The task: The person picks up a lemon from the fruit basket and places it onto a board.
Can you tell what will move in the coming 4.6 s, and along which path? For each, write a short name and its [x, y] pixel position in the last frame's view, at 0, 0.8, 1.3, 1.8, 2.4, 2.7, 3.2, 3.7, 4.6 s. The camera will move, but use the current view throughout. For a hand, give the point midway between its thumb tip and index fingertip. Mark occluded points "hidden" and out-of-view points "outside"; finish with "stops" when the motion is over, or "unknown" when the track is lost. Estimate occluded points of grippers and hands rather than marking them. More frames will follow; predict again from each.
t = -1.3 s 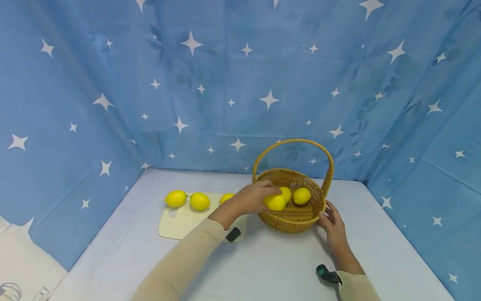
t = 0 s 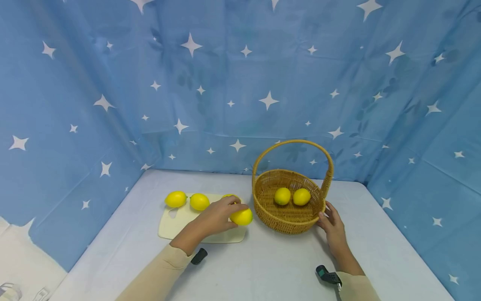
yellow lemon: [241, 217] [231, 223] [231, 223] [233, 222] [234, 224] [234, 223] [235, 222] [235, 218] [235, 218]
left hand: [247, 219] [236, 224] [236, 225] [238, 225] [239, 226] [238, 225] [238, 224] [256, 220] [294, 207]

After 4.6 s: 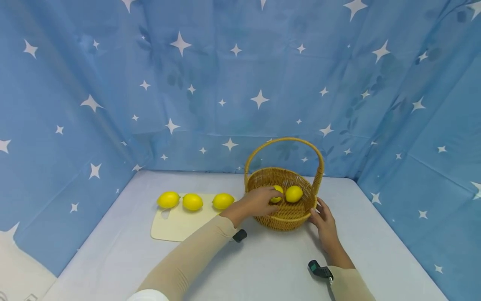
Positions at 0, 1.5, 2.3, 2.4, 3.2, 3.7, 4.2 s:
yellow lemon: [276, 194] [277, 198] [277, 200] [277, 200] [275, 199] [270, 200] [254, 200]
left hand: [286, 204] [288, 200] [283, 198] [283, 198] [279, 198] [273, 200] [258, 200]

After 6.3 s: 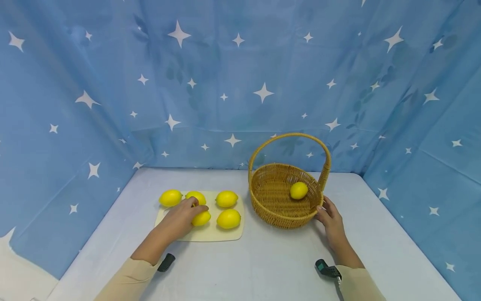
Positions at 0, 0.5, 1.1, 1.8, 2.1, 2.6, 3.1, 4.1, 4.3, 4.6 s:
left hand: [202, 216] [201, 216] [200, 217] [201, 219] [203, 219] [222, 216] [254, 206] [299, 203] [302, 201] [305, 198]

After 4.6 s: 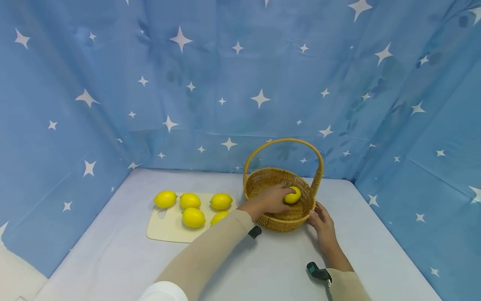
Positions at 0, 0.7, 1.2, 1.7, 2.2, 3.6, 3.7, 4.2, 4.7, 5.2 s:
yellow lemon: [292, 195] [293, 196] [295, 199] [297, 206] [293, 211] [283, 201] [282, 202] [270, 202] [260, 205] [246, 210]
left hand: [298, 202] [303, 201] [304, 202] [306, 213] [300, 212] [291, 205] [290, 205] [278, 205] [269, 209] [255, 212]

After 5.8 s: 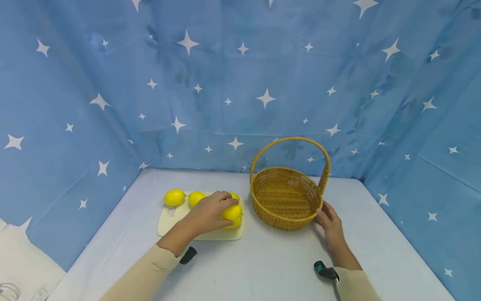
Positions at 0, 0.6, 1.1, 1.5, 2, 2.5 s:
yellow lemon: [232, 212] [198, 207] [178, 213] [174, 216] stops
left hand: [240, 215] [206, 211] [185, 214] [180, 217] stops

